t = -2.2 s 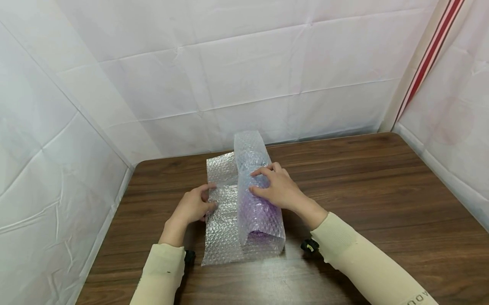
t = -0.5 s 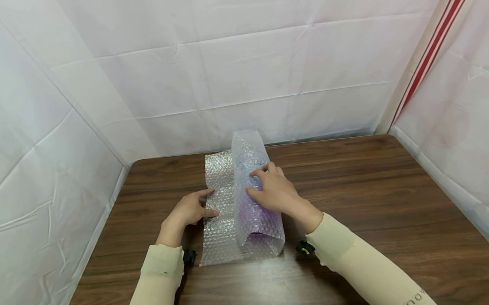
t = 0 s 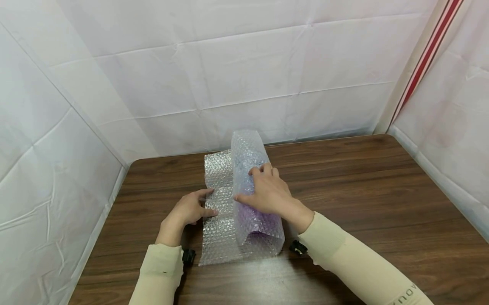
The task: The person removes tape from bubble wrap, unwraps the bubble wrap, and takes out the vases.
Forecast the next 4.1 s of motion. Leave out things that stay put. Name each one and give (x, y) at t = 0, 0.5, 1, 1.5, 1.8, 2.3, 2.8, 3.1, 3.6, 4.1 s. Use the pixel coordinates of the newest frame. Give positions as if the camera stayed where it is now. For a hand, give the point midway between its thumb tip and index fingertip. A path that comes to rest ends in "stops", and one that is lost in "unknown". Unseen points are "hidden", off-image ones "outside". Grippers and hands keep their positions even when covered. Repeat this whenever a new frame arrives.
clear bubble wrap sheet: (241, 203) (240, 203) (240, 203) (240, 203) (241, 201) (241, 200) (242, 201) (244, 200) (249, 199) (255, 198)
right hand: (245, 184) (246, 183) (248, 179) (250, 176) (251, 175) (257, 171) (263, 169) (267, 169) (273, 167) (273, 171)

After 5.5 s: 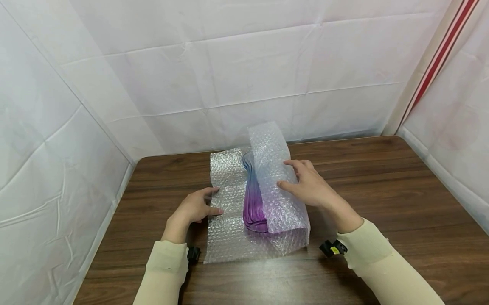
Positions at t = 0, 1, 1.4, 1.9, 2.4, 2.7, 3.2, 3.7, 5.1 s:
clear bubble wrap sheet: (264, 198) (274, 196) (279, 196) (283, 197) stops
right hand: (282, 170) (287, 169) (290, 171) (290, 172) (294, 172) (297, 172) (298, 174) (300, 173) (304, 172)

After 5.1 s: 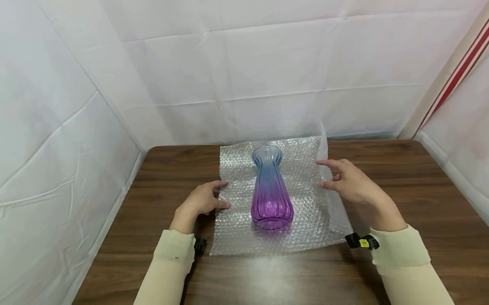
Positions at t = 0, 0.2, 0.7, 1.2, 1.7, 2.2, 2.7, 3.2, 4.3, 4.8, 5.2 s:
right hand: (316, 172) (318, 172) (324, 170) (330, 172) (334, 174) (338, 176) (345, 179) (350, 183) (356, 188) stops

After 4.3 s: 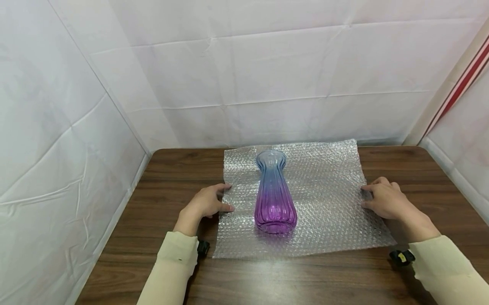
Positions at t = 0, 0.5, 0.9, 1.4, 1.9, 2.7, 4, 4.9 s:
left hand: (236, 195) (236, 195) (235, 195) (235, 194) (233, 189) (238, 175) (263, 177) (268, 178)
right hand: (360, 194) (360, 194) (360, 194) (360, 193) (356, 188) (332, 180) (296, 185) (287, 185)

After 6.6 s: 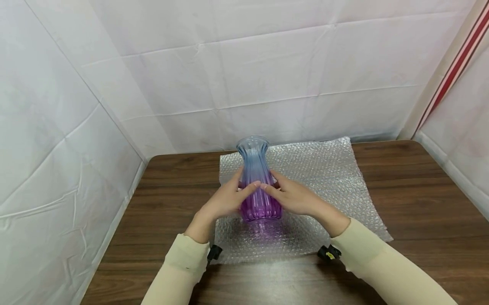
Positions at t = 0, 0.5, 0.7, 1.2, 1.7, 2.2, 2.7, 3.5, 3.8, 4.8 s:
blue and purple glass vase: (258, 180) (249, 176) (244, 174) (235, 169) (227, 164) (218, 159) (211, 156) (202, 153) (197, 153) (187, 152)
left hand: (253, 172) (245, 169) (241, 168) (236, 166) (230, 164) (223, 161) (216, 158) (207, 155) (203, 155) (193, 152)
right hand: (264, 175) (255, 172) (252, 171) (244, 168) (237, 165) (230, 162) (226, 161) (221, 164) (217, 167) (210, 170)

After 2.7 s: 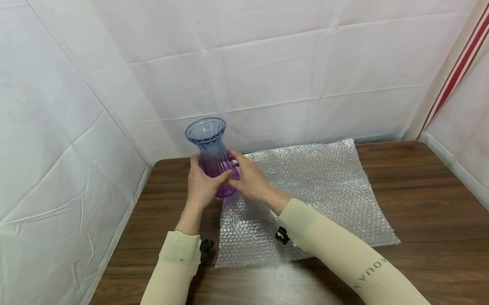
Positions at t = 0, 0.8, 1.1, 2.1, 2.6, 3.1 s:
blue and purple glass vase: (215, 159) (206, 157) (201, 157) (191, 156) stops
left hand: (220, 162) (211, 159) (207, 159) (197, 156) stops
right hand: (230, 164) (225, 167) (221, 170) (214, 174) stops

